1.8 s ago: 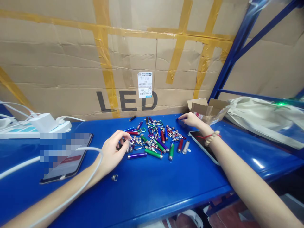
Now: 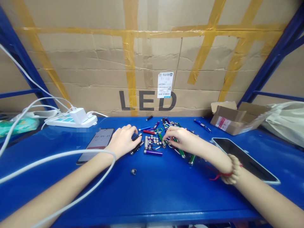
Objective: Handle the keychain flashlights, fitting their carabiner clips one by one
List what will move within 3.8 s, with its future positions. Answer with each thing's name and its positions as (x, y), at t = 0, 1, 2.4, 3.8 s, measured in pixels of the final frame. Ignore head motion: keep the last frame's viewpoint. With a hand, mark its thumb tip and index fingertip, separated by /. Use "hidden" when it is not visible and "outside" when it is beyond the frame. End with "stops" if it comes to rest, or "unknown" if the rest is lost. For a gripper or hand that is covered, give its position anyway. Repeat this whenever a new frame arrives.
left hand: (141, 136)/(137, 136) (136, 132)/(137, 129) (153, 142)/(157, 145) (134, 130)/(128, 131)
right hand: (170, 140)/(163, 141) (162, 144)/(157, 139) (153, 138)/(153, 140) (147, 132)/(144, 126)

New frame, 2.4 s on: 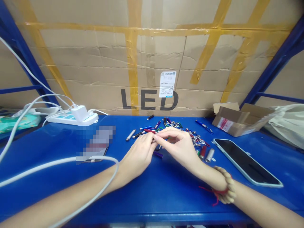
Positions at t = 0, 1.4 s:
left hand: (154, 141)/(158, 144) (135, 128)/(129, 130)
right hand: (155, 137)/(154, 139) (148, 131)/(146, 125)

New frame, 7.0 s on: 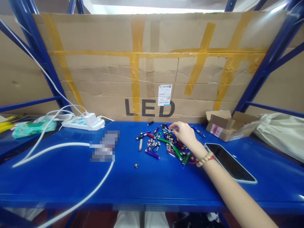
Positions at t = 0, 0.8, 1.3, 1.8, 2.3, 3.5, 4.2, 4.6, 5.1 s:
right hand: (175, 130)/(170, 129) (169, 136)/(168, 136) (144, 131)/(142, 126) (144, 130)/(145, 131) (146, 133)/(145, 134) (169, 135)/(168, 136) stops

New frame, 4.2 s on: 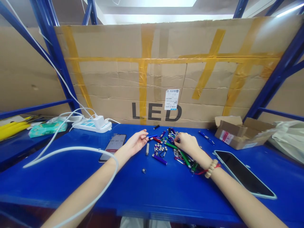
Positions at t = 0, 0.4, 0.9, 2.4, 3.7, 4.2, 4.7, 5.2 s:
blue keychain flashlight: (203, 135) (203, 135) (203, 135) (203, 136) (155, 132) (156, 132) (201, 133) hidden
left hand: (147, 133)/(145, 130) (147, 132)/(143, 130) (155, 139)/(153, 136) (146, 142)/(145, 142) (155, 132)/(153, 140) (152, 128)/(156, 132) (141, 128)/(143, 129) (142, 128)/(144, 130)
right hand: (177, 141)/(175, 143) (177, 142)/(174, 143) (177, 141)/(176, 143) (205, 138)/(208, 137) (154, 131)/(152, 133) (164, 127)/(163, 127) (203, 132)/(200, 132) unknown

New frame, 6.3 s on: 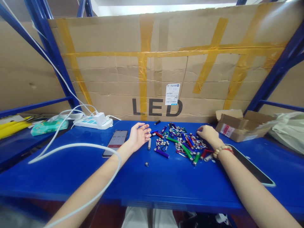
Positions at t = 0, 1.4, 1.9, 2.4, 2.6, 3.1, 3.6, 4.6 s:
right hand: (198, 133)/(197, 132) (200, 132)/(198, 131) (199, 133)/(197, 131) (199, 133)/(197, 131) (199, 133)/(197, 132) (203, 128)/(197, 126) (203, 130)/(196, 126) (203, 125)/(194, 122)

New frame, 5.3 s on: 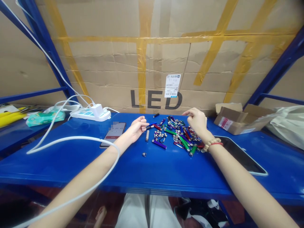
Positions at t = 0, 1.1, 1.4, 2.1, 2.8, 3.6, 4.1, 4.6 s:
left hand: (149, 126)/(144, 118) (147, 124)/(145, 119) (147, 125)/(146, 119) (146, 125)/(145, 119) (144, 124)/(143, 119) (146, 125)/(145, 120) (147, 126)/(147, 121) (149, 127)/(149, 122)
right hand: (192, 117)/(183, 116) (178, 118)/(171, 121) (178, 119)/(171, 122) (173, 124)/(167, 128) (176, 124)/(170, 127) (174, 124)/(168, 126) (171, 125)/(166, 128) (169, 126)/(163, 130)

